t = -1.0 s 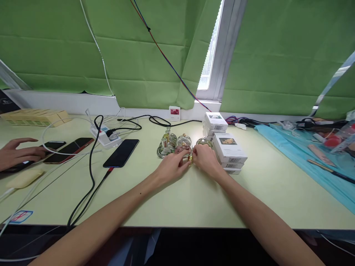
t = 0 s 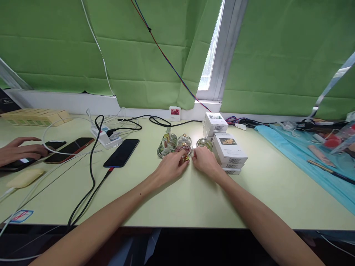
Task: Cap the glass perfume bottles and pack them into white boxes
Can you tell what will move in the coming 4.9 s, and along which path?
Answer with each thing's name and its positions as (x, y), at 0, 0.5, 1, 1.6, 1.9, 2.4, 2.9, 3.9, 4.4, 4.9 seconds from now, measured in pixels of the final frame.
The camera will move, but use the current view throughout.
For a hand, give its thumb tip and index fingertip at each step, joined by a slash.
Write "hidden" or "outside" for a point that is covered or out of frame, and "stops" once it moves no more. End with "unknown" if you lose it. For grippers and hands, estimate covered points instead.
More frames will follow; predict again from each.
left hand: (188, 161)/(186, 161) (186, 155)/(188, 152) (183, 153)/(183, 144) (184, 153)/(185, 146) (185, 153)/(186, 147) stops
right hand: (196, 157)/(195, 158) (194, 146)/(194, 147) (189, 142)/(192, 146) (190, 140)/(192, 145) (189, 139)/(191, 144) (191, 139)/(190, 141) (188, 143)/(184, 143) (188, 144)/(185, 146) stops

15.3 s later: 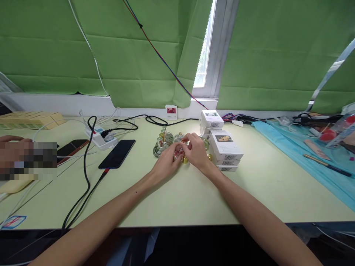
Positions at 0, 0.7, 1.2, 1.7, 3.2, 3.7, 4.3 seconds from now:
left hand: (183, 153)/(183, 148) (183, 154)/(183, 148) (183, 153)/(183, 148) (183, 154)/(183, 147) (183, 154)/(183, 149) (182, 151)/(178, 142) (186, 162)/(188, 158)
right hand: (181, 143)/(182, 144) (181, 142)/(181, 141) (181, 142)/(181, 142) (181, 142)/(181, 142) (180, 142)/(182, 141) (190, 135)/(190, 138) (191, 136)/(190, 141)

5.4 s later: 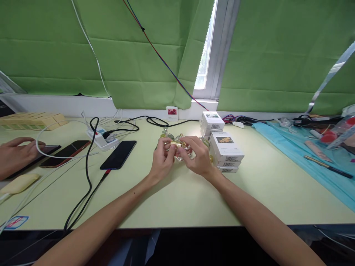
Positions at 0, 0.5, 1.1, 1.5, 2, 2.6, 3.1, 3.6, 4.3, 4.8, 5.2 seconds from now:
gold bottle cap: (175, 146) (176, 148) (193, 134) (197, 134) (199, 135) (194, 136) (190, 137) (187, 139) stops
left hand: (175, 144)/(173, 144) (173, 142)/(174, 155) (183, 148)/(179, 147) (185, 153)/(182, 148) (185, 153)/(182, 149) stops
right hand: (180, 148)/(178, 142) (178, 151)/(172, 146) (192, 138)/(191, 133) (196, 133)/(196, 130) (196, 134)/(197, 133) (191, 137)/(192, 130) (188, 139)/(186, 136) (185, 140)/(183, 137) stops

